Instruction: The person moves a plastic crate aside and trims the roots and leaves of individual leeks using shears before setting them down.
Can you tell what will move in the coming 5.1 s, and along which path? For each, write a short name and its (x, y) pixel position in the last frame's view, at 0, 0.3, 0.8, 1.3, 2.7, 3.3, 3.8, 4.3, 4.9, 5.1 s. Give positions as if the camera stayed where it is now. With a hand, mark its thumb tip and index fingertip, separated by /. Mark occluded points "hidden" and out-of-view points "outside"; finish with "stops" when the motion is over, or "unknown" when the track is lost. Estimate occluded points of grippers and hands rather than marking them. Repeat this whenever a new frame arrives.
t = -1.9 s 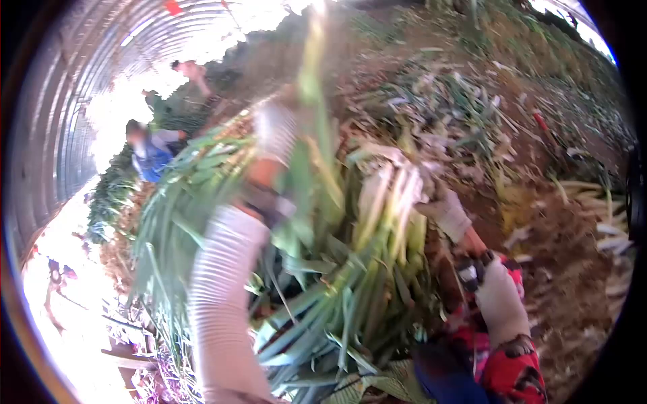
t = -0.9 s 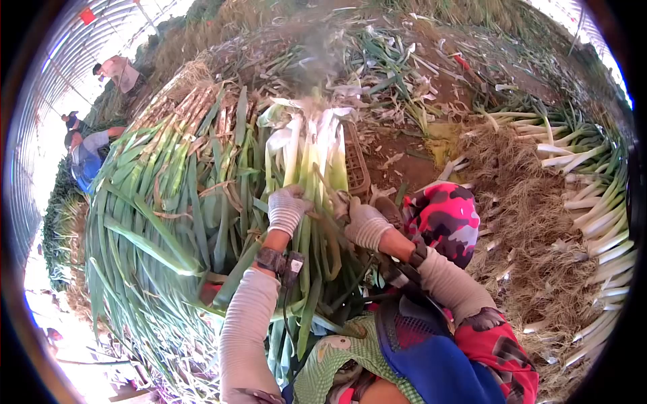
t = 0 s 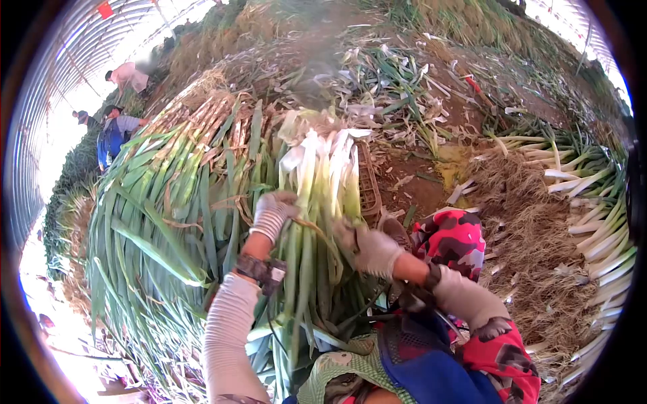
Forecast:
metal shears: (343, 230) (353, 228) (312, 194) (319, 182) (338, 205) (346, 160) (356, 203) (346, 177) (303, 199) (303, 177)
leek: (304, 200) (315, 214) (297, 205) (297, 205) hidden hidden hidden hidden hidden hidden
leek: hidden hidden (238, 165) (238, 165) (301, 208) (304, 207) (284, 214) (311, 216) (290, 188) (290, 188)
left hand: (300, 209)/(296, 197) (318, 236)/(315, 222) (252, 193)/(246, 183) (258, 182)/(251, 174) (305, 222)/(300, 219) (311, 225)/(305, 220) (291, 242)/(270, 219) (337, 283)/(310, 244) (241, 188)/(235, 172) (238, 190)/(224, 171)
right hand: (351, 252)/(358, 226) (366, 251)/(379, 227) (324, 222)/(331, 202) (330, 207)/(340, 188) (346, 220)/(354, 217) (347, 175)/(343, 171) (366, 216)/(375, 215) (349, 196)/(353, 189) (319, 225)/(326, 203) (304, 204)/(310, 190)

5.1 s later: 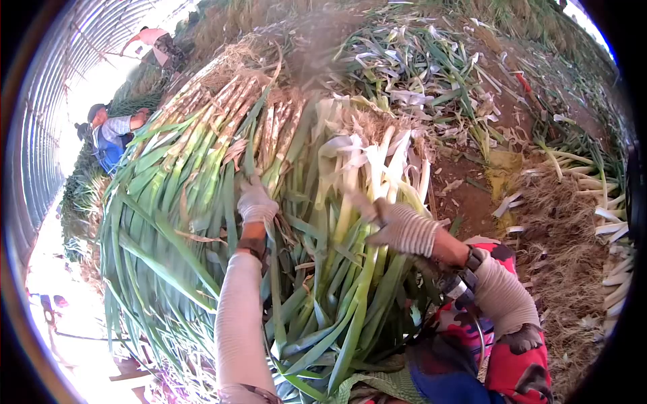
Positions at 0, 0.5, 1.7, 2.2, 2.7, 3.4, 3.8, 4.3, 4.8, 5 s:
metal shears: (361, 205) (316, 234) (411, 234) (410, 160) (408, 277) (402, 215) (390, 212) (355, 236) (370, 204) (315, 252)
leek: (261, 172) (254, 192) (350, 222) (357, 221) (365, 233) (346, 253) (353, 260) (345, 241) stops
leek: hidden hidden hidden hidden hidden hidden hidden (162, 168) (131, 187) (124, 206)
left hand: (269, 197)/(253, 174) (260, 217)/(235, 175) (364, 245)/(349, 224) (360, 247)/(347, 224) (372, 265)/(370, 238) (368, 309)/(343, 291) (372, 316)/(351, 298) (201, 198)/(168, 173) (142, 215)/(125, 204) (166, 253)/(162, 247)
right hand: (362, 245)/(369, 221) (336, 271)/(346, 245) (415, 259)/(422, 250) (406, 172)/(407, 170) (416, 299)/(428, 278) (406, 236)/(415, 225) (399, 234)/(401, 222) (369, 275)/(373, 243) (372, 240)/(387, 213) (335, 292)/(339, 255)

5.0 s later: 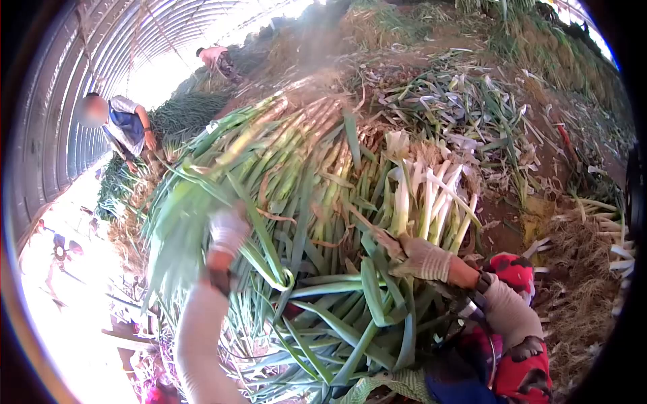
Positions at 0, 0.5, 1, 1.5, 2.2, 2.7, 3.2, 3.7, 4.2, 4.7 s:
metal shears: (382, 238) (359, 282) (440, 258) (442, 267) (438, 226) (436, 228) (434, 229) (432, 231) (405, 247) (431, 236)
leek: (220, 167) (314, 272) (346, 247) (405, 231) (403, 224) (400, 215) (393, 230) (392, 231) (359, 227) (390, 236)
left hand: (245, 218)/(242, 213) (301, 289)/(295, 276) (339, 265)/(330, 252) (416, 238)/(395, 225) (415, 241)/(398, 227) (408, 234)/(406, 235) (391, 244)/(387, 240) (393, 258)/(381, 248) (358, 240)/(346, 224) (386, 258)/(374, 242)
right hand: (392, 273)/(399, 245) (376, 306)/(384, 281) (433, 290)/(448, 266) (442, 288)/(454, 276) (437, 245)/(440, 238) (435, 206)/(433, 187) (442, 301)/(433, 279) (429, 246)/(434, 241) (416, 260)/(423, 255) (435, 260)/(439, 252)

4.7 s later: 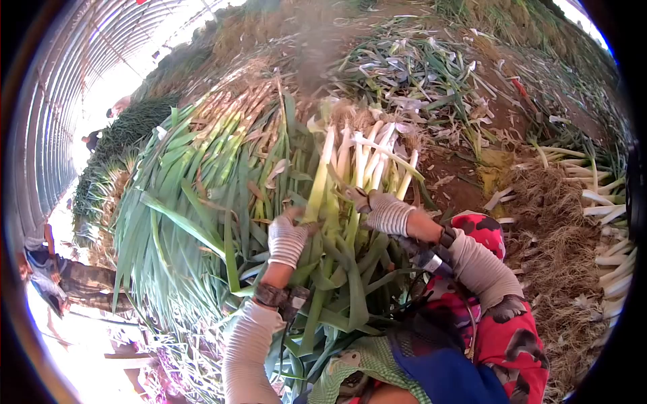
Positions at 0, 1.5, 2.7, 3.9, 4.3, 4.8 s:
metal shears: (354, 196) (354, 220) (366, 182) (360, 250) (365, 208) (403, 213)
leek: (314, 202) (303, 200) (337, 205) (309, 235) (322, 246) (306, 256)
left hand: (315, 225)/(302, 210) (299, 205)/(303, 201) (340, 243)/(331, 222) (312, 251)/(291, 223) (325, 269)/(314, 247) (307, 278)/(296, 252)
right hand: (360, 220)/(367, 211) (364, 236)/(371, 219) (373, 199)/(381, 196) (366, 291)/(379, 263) (368, 221)/(369, 207) (397, 230)/(406, 215)

